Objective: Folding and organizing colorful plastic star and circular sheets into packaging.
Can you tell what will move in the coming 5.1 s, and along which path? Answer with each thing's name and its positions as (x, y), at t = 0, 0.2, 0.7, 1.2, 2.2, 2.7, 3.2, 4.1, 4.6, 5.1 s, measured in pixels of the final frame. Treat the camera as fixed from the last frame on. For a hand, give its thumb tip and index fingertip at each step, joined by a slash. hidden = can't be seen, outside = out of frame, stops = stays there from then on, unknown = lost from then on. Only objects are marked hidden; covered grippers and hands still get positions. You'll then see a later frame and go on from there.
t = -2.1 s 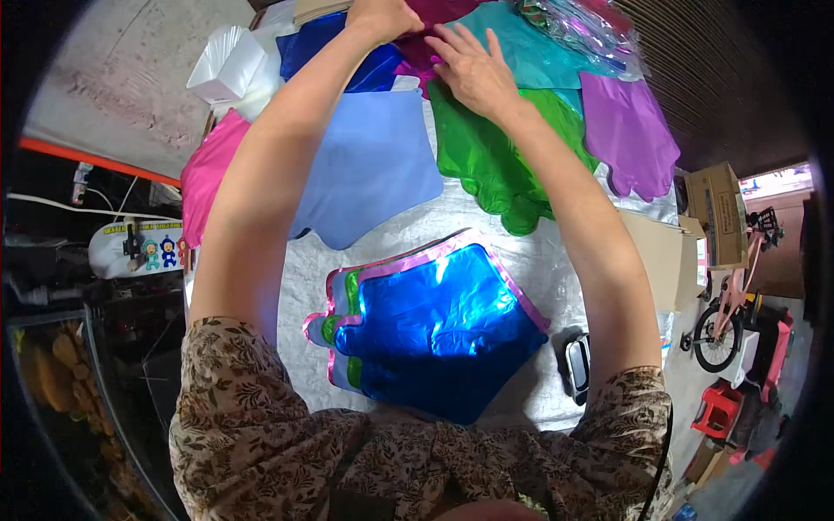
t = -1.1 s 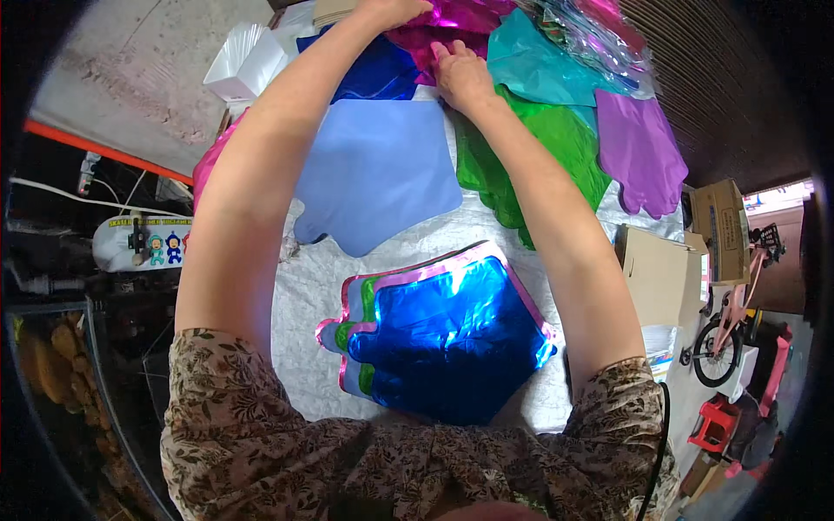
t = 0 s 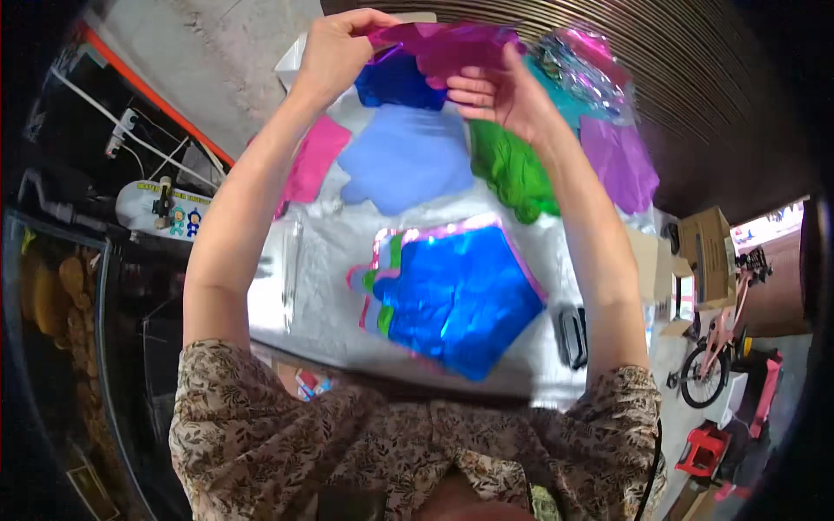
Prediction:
magenta foil sheet: (450, 46) (484, 134) (478, 256) (482, 292) (456, 311) (456, 311) (456, 311) (456, 311) (456, 311) hidden
teal foil sheet: (560, 94) (560, 94) (560, 94) (560, 94) (560, 94) (564, 97) (570, 87) (548, 81) (523, 281) (477, 313)
left hand: (386, 37)/(398, 26) (429, 107)/(450, 98) (332, 262)/(334, 249) (440, 348)/(440, 329) (504, 115)/(505, 108) (519, 111)/(505, 100) (533, 81)/(533, 78) (509, 62)/(505, 37) (453, 287)/(475, 288) (411, 336)/(422, 328)
right hand: (499, 44)/(463, 68) (560, 81)/(520, 87) (533, 290)/(538, 294) (528, 307)/(536, 316) (564, 290)/(566, 255) (571, 182)/(560, 157) (524, 111)/(525, 98) (528, 107)/(533, 100) (599, 208)/(582, 205) (556, 278)/(555, 276)

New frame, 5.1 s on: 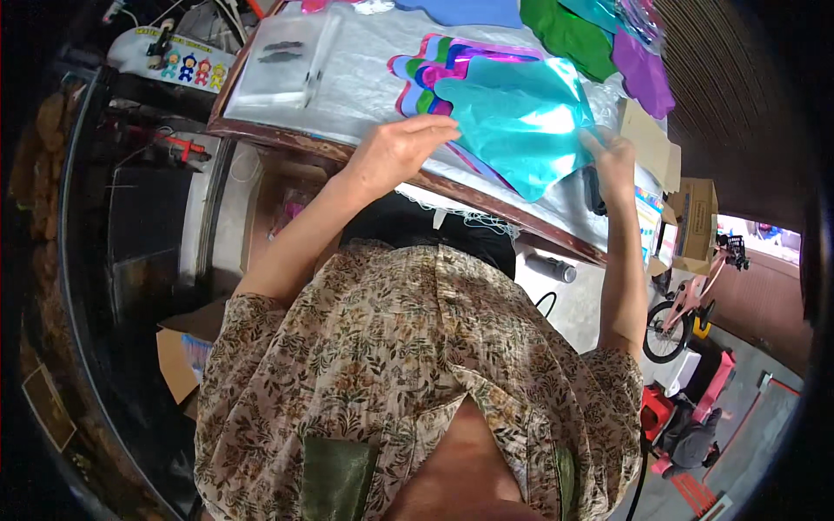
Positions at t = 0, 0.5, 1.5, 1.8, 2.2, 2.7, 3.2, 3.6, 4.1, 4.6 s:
teal foil sheet: (519, 120) (514, 119) (507, 119) (507, 119) (506, 118) (507, 117) (509, 119) (509, 118) (478, 99) (476, 98)
stack of multicolored foil sheets: (453, 98) (453, 98) (453, 98) (453, 98) (479, 110) (482, 112) (484, 115) (486, 114) (481, 101) (484, 101)
left hand: (440, 142)/(454, 133) (378, 81)/(376, 72) (392, 87)/(410, 53) (392, 87)/(414, 52) (392, 87)/(414, 51) (394, 90)/(428, 64) (396, 90)/(428, 71) (396, 90)/(426, 69) (402, 82)/(424, 40) (400, 84)/(425, 40)
right hand: (580, 133)/(577, 134) (581, 129)/(587, 117) (578, 166)/(574, 109) (575, 167)/(572, 111) (574, 167)/(574, 112) (572, 169)/(576, 114) (573, 167)/(577, 116) (572, 166)/(578, 116) (546, 143)/(559, 93) (553, 116)/(560, 84)

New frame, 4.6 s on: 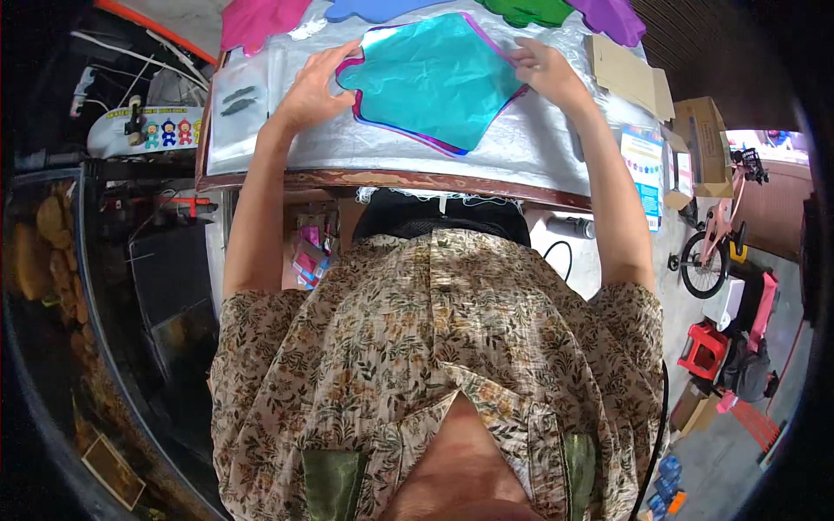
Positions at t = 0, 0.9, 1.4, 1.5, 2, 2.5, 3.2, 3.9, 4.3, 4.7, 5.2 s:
left hand: (350, 93)/(359, 43) (419, 142)/(419, 136) (360, 96)/(366, 68) (346, 88)/(351, 51) (347, 87)/(360, 50) (352, 86)/(359, 44) (339, 97)/(342, 55) (367, 126)/(358, 92) (362, 126)/(359, 97) (388, 136)/(390, 120) (406, 134)/(403, 128)
right hand: (515, 74)/(513, 39) (502, 49)/(491, 44) (526, 90)/(514, 54) (528, 94)/(514, 53) (527, 95)/(516, 62) (523, 91)/(515, 59) (523, 90)/(516, 61) (523, 89)/(516, 60) (520, 86)/(511, 57) (510, 53)/(500, 44) (502, 48)/(498, 52)

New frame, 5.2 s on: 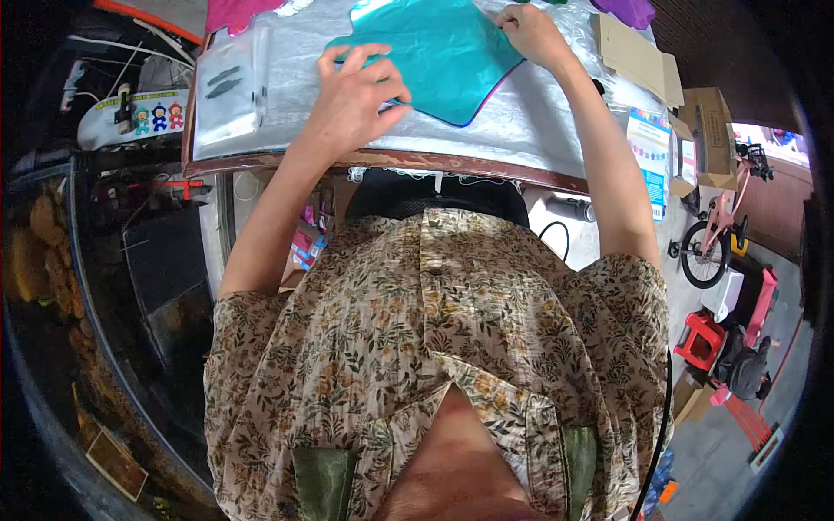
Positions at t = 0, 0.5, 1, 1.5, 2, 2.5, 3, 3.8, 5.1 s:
teal foil sheet: (435, 52) (436, 52) (428, 52) (431, 52) (431, 52) (433, 50) (426, 50) (440, 50) (428, 34)
left hand: (402, 108)/(399, 102) (428, 112)/(424, 105) (359, 90)/(356, 81) (363, 91)/(350, 76) (359, 92)/(348, 76) (343, 38)/(343, 31) (344, 34)/(344, 30) (369, 71)/(383, 57) (364, 79)/(362, 56)
right hand: (506, 24)/(501, 27) (513, 26)/(505, 30) (527, 41)/(517, 28) (531, 58)/(520, 33) (529, 55)/(516, 26) (535, 64)/(539, 38) (535, 52)/(531, 31) (513, 84)/(482, 67) (500, 82)/(491, 71)

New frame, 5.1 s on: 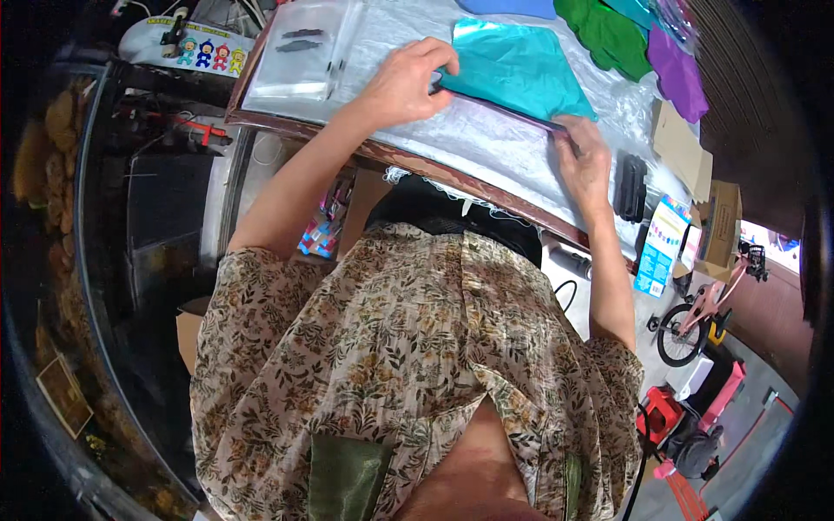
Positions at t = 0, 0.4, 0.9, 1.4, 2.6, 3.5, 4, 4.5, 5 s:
teal foil sheet: (515, 72) (518, 58) (517, 71) (515, 72) (512, 71) (512, 69) (513, 69) (502, 90) (524, 102)
stack of multicolored foil sheets: (511, 85) (517, 79) (512, 90) (509, 91) (512, 91) (510, 88) (513, 91) (509, 95) (524, 102)
left hand: (443, 91)/(448, 68) (454, 78)/(449, 63) (454, 89)/(436, 84) (451, 85)/(434, 84) (503, 99)/(502, 86) (522, 121)/(517, 100) (521, 121)/(517, 100) (506, 104)/(505, 88) (507, 71)/(521, 51)
right hand: (561, 137)/(557, 124) (562, 131)/(570, 123) (556, 140)/(565, 141) (556, 137)/(565, 141) (511, 173)/(530, 118) (541, 55)/(554, 45) (553, 63)/(557, 62) (536, 114)/(532, 102) (519, 123)/(517, 109)

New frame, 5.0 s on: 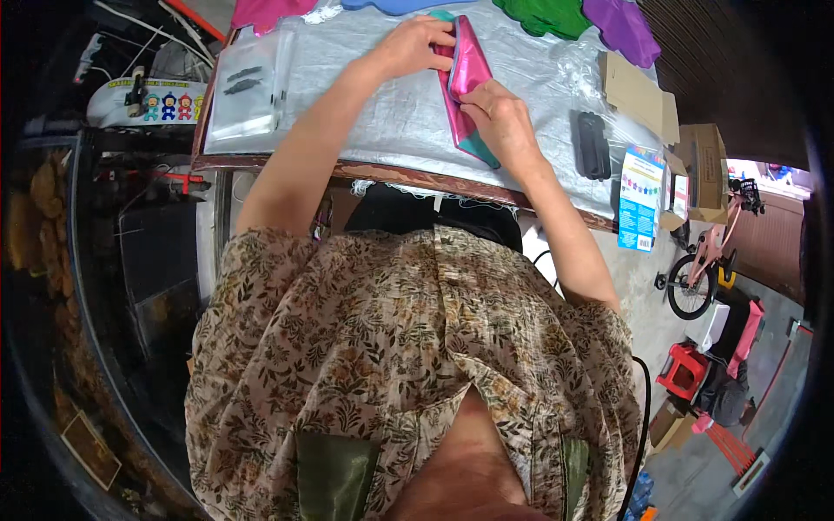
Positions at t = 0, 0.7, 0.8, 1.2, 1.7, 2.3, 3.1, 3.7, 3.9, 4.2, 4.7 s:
teal foil sheet: (469, 89) (481, 83) (476, 80) (478, 90) (477, 91) (480, 97) (483, 93) (485, 94) (478, 92) (476, 91) (472, 90)
stack of multicolored foil sheets: (469, 89) (481, 83) (476, 80) (478, 90) (477, 91) (480, 97) (483, 93) (485, 94) (478, 92) (476, 91) (472, 90)
left hand: (448, 63)/(458, 40) (467, 44)/(465, 28) (461, 81)/(465, 71) (473, 99)/(478, 88) (476, 111)/(483, 100) (477, 108)/(483, 96) (490, 126)/(486, 104) (494, 128)/(491, 104) (486, 122)/(484, 99) (470, 103)/(472, 87) (427, 91)/(435, 88)
right hand: (468, 109)/(463, 97) (472, 122)/(469, 108) (464, 119)/(462, 105) (493, 95)/(507, 103) (485, 36)/(511, 51) (495, 103)/(522, 123) (466, 51)/(495, 61) (476, 25)/(490, 30) (515, 76)/(508, 69) (513, 92)/(496, 82) (515, 95)/(496, 84)

